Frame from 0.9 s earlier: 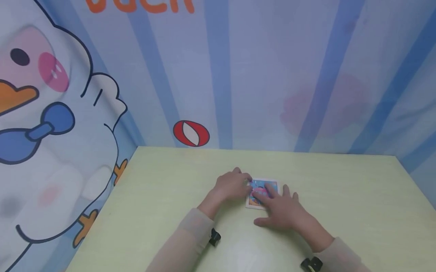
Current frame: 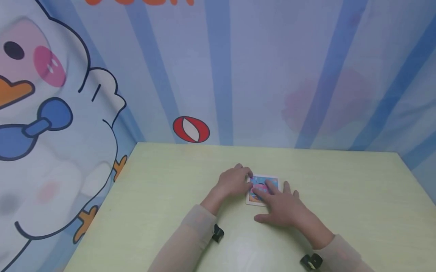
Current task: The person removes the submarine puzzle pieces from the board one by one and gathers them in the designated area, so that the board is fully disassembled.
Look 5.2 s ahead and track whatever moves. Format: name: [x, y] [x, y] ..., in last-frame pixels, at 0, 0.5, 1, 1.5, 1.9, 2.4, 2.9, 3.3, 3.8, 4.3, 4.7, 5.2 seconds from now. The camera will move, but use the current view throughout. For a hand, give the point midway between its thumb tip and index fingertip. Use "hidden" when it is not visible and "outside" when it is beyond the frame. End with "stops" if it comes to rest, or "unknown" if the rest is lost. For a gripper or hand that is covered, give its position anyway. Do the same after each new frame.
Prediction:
blue and purple corner puzzle piece: [255, 180] [255, 180] [256, 179] [257, 179] [256, 180] [256, 179] [256, 179] [257, 178] [231, 175] [210, 174] stops
left hand: [249, 176] [249, 175] [249, 174] [251, 174] [254, 177] [253, 176] [253, 176] [249, 171] [227, 168] [208, 167] stops

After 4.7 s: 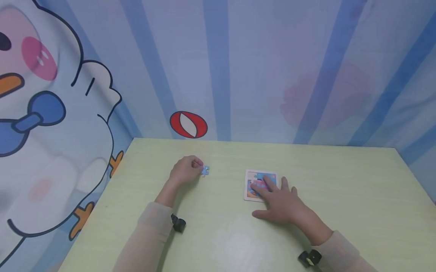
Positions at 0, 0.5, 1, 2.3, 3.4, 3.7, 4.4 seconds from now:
blue edge puzzle piece with two tabs: [262, 176] [262, 176] [262, 176] [262, 176] [261, 175] [262, 173] [232, 167]
left hand: [203, 163] [204, 162] [221, 163] [254, 174] [252, 171] [252, 169] [225, 163]

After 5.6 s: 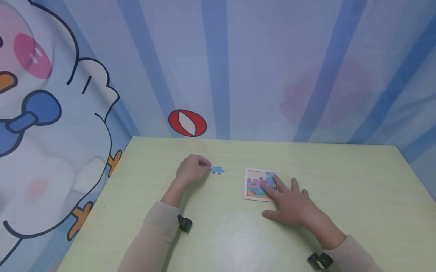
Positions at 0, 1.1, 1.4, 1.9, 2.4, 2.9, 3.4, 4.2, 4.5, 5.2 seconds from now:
light blue corner puzzle piece: [270, 176] [270, 176] [270, 176] [270, 176] [272, 177] [271, 177] [271, 176] [248, 170] [239, 171] [233, 172]
left hand: [210, 164] [241, 167] [252, 172] [262, 175] [263, 175] [263, 175] [263, 174] [243, 168] [234, 169] [228, 170]
right hand: [258, 192] [259, 200] stops

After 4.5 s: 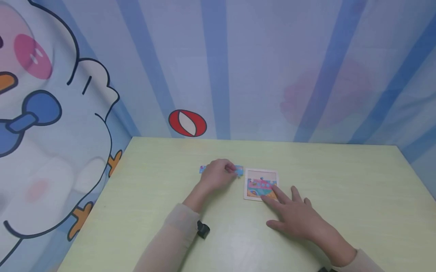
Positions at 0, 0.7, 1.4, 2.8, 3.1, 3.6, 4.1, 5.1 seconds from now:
pink and blue edge puzzle piece: [252, 183] [252, 183] [252, 183] [252, 183] [253, 183] [253, 182] [254, 181] [223, 180]
left hand: [234, 169] [228, 170] [230, 170] [247, 178] [247, 179] [247, 179] [246, 176] [218, 173]

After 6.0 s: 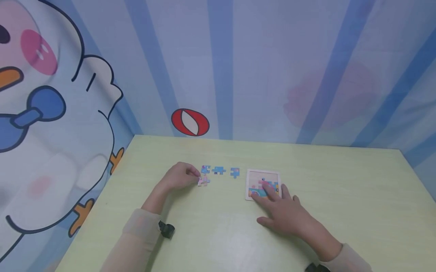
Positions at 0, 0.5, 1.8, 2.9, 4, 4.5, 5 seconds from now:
pink puzzle piece with two tabs: [262, 184] [262, 184] [262, 184] [262, 184] [264, 184] [264, 183] [254, 181]
left hand: [200, 174] [200, 174] [237, 175] [257, 180] [257, 178] [257, 176] [248, 174]
right hand: [252, 200] [252, 200] [261, 201] unknown

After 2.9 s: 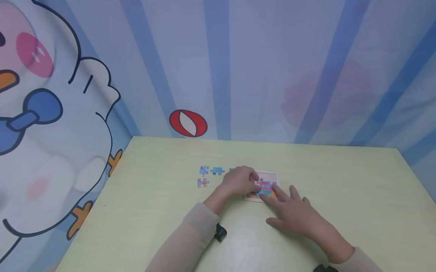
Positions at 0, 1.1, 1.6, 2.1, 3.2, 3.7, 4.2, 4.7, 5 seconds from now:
pink puzzle piece with two tabs: [262, 185] [263, 184] [263, 183] [252, 182] [217, 181] [216, 181] [217, 182] hidden hidden
left hand: [255, 180] [256, 178] [255, 177] [246, 174] [214, 174] [213, 174] [215, 174] [225, 173] [234, 175]

